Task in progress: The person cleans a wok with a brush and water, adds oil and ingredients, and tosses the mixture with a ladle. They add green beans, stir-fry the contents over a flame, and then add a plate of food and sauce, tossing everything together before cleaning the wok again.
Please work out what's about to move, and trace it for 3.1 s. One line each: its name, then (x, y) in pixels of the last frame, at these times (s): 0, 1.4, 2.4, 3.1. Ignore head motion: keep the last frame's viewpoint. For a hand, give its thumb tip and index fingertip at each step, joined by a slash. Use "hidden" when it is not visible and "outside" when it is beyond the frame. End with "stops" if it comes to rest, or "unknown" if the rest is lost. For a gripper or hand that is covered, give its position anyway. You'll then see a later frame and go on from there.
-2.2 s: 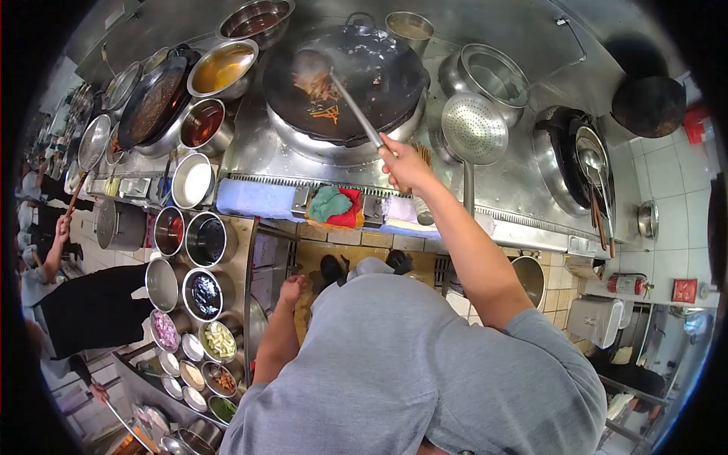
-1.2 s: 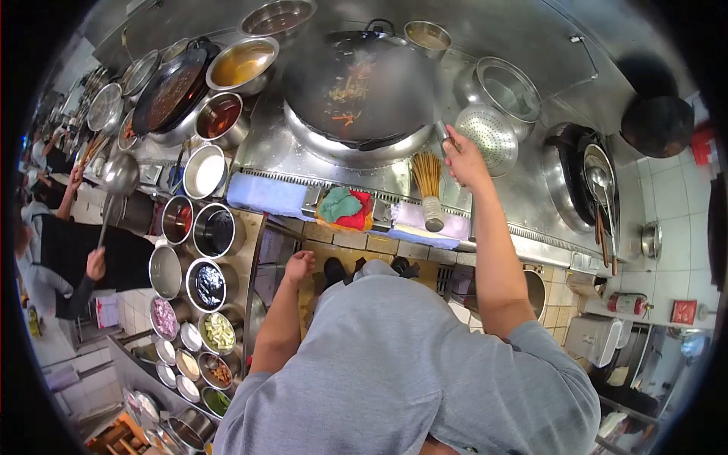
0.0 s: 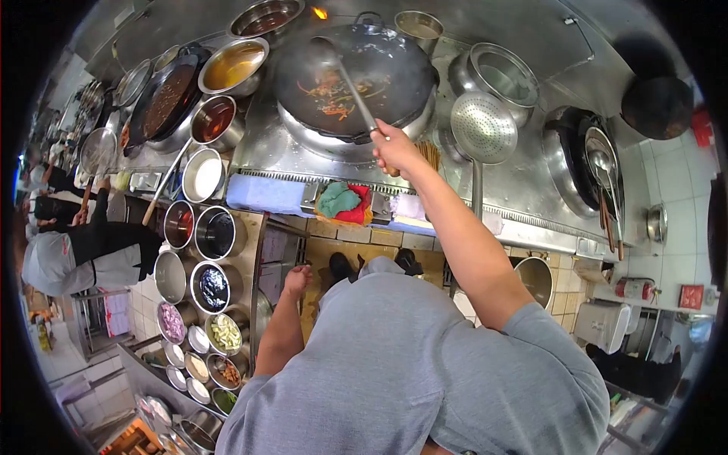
long steel ladle with wooden handle: (351, 91) (351, 100) (388, 116) (425, 80)
left hand: (308, 265)/(310, 268) (310, 286)/(311, 288) (315, 258)/(316, 261) (339, 232)/(343, 234)
right hand: (376, 136)/(379, 120) (410, 167)/(408, 144) (465, 176)/(453, 151) (452, 140)/(456, 124)

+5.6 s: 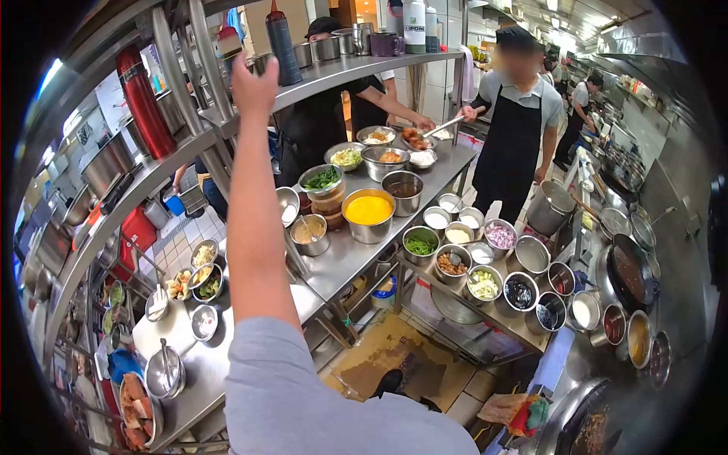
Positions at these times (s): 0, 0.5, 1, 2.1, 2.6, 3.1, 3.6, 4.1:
sauce squeeze bottle with red cap and yellow band: (233, 57) (417, 88) (584, 185) (638, 392) (642, 374) (596, 168) (253, 48) hidden

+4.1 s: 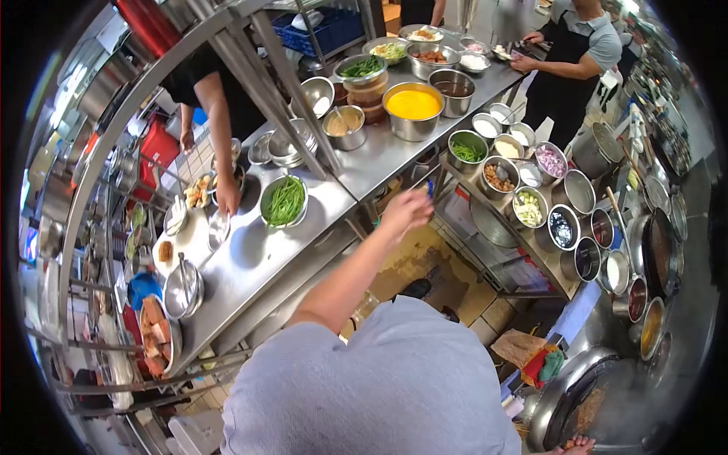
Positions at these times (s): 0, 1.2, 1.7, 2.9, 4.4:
long steel ladle with wooden handle: hidden outside outside (595, 445) (608, 406)
small steel bowl: (283, 202) (286, 203) (589, 329) (429, 253) hidden
green beans: (284, 201) (285, 196) (567, 302) (591, 405) (591, 405)
left hand: (416, 195)/(419, 191) (271, 210)/(273, 209) (551, 298)/(549, 294) (387, 252)/(391, 249) (544, 369)/(555, 374)
right hand: (595, 440)/(585, 441) outside outside outside/(560, 452) (580, 412)/(577, 411)

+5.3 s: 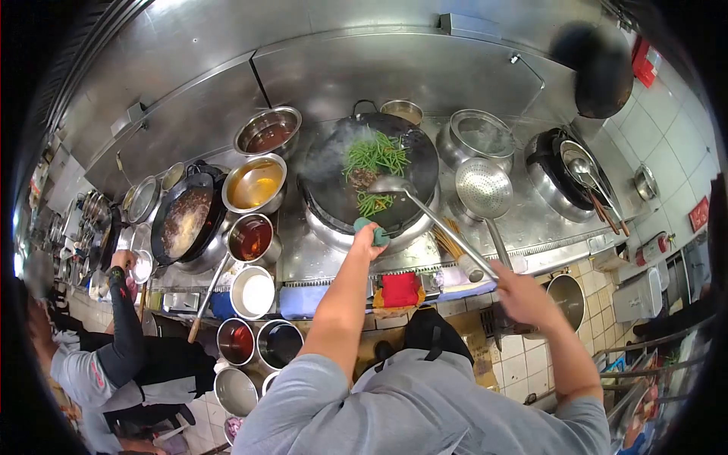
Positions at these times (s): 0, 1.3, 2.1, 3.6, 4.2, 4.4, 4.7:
long steel ladle with wooden handle: (430, 215) (399, 191) (380, 197) (421, 230) (412, 194) (436, 211) (406, 176)
black wok: (369, 173) (370, 194) (368, 178) (368, 184) (369, 190) (368, 181) (369, 177)
green cloth: (371, 232) (389, 268) (369, 234) (374, 247) (386, 258) (373, 236) (376, 235)
green beans: (375, 163) (365, 185) (358, 187) (366, 191) (355, 171) (365, 178) (365, 178)
left hand: (379, 226)/(379, 227) (396, 259)/(398, 259) (379, 227)/(379, 227) (386, 244)/(389, 246) (394, 246)/(396, 249) (381, 224)/(384, 230) (384, 223)/(386, 225)
right hand: (505, 290)/(499, 264) (454, 244)/(446, 225) (429, 243)/(425, 224) (504, 278)/(491, 251) (489, 259)/(479, 235) (505, 252)/(496, 230) (425, 226)/(426, 209)

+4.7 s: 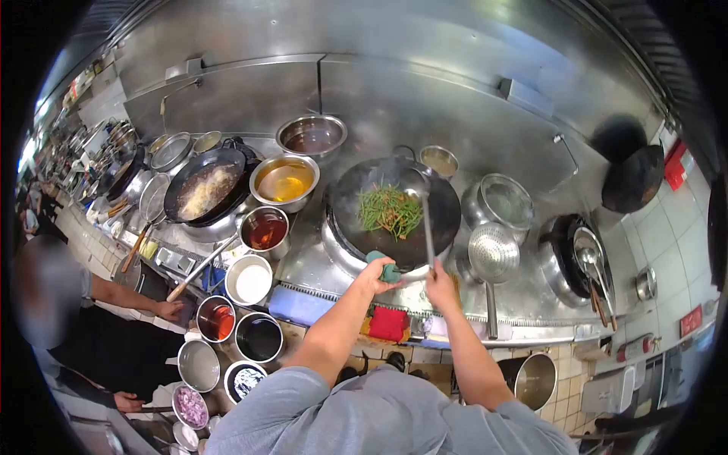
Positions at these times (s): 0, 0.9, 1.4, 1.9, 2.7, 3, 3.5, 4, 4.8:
long steel ladle with wooden handle: (428, 222) (434, 258) (441, 279) (447, 241) (426, 288) (422, 294) (427, 303) (461, 412) hidden
black wok: (394, 212) (395, 220) (392, 227) (397, 228) (399, 235) (399, 240) (406, 240) (435, 311) outside
green cloth: (383, 266) (387, 278) (386, 294) (389, 286) (384, 306) (387, 315) (378, 305) (361, 359) outside
green beans: (389, 210) (396, 227) (388, 230) (392, 217) (401, 243) (401, 243) (416, 254) (470, 383) hidden
left hand: (394, 258)/(395, 261) (398, 276)/(399, 279) (397, 281)/(400, 284) (401, 283)/(401, 286) (399, 298)/(397, 300) (399, 313)/(398, 313) (389, 299)/(390, 302) (372, 354)/(371, 355) outside
right hand: (431, 273)/(437, 257) (489, 313)/(484, 292) (513, 332)/(506, 307) (475, 304)/(478, 283) (443, 328)/(441, 327) (430, 348)/(430, 343) (420, 353)/(421, 349) (441, 434)/(443, 441) outside

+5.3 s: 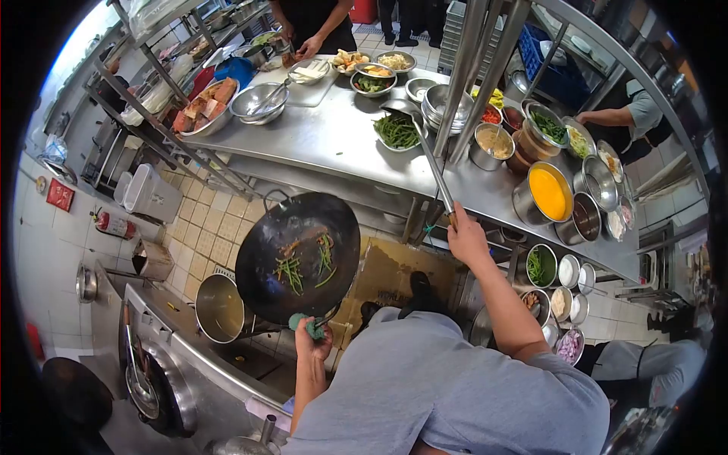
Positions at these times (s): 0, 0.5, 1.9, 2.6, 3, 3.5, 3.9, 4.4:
long steel ladle with wooden handle: (430, 162) (349, 254) (330, 260) (437, 163) (437, 149) (395, 164) (368, 177) (308, 161)
black wok: (298, 258) (292, 249) (301, 269) (294, 280) (295, 288) (269, 246) (276, 150) (271, 94)
green cloth: (306, 326) (309, 290) (318, 327) (306, 336) (314, 337) (289, 324) (292, 234) (279, 173)
left hand: (311, 316)/(313, 319) (309, 280)/(313, 285) (321, 317)/(326, 318) (309, 324)/(312, 328) (314, 324)/(318, 326) (292, 313)/(297, 316) (298, 227)/(302, 229) (292, 169)/(286, 168)
right hand: (453, 228)/(460, 202) (397, 299)/(407, 300) (402, 283)/(386, 289) (459, 235)/(461, 213) (463, 224)/(467, 200) (436, 269)/(438, 249) (417, 259)/(413, 240) (384, 214)/(376, 194)

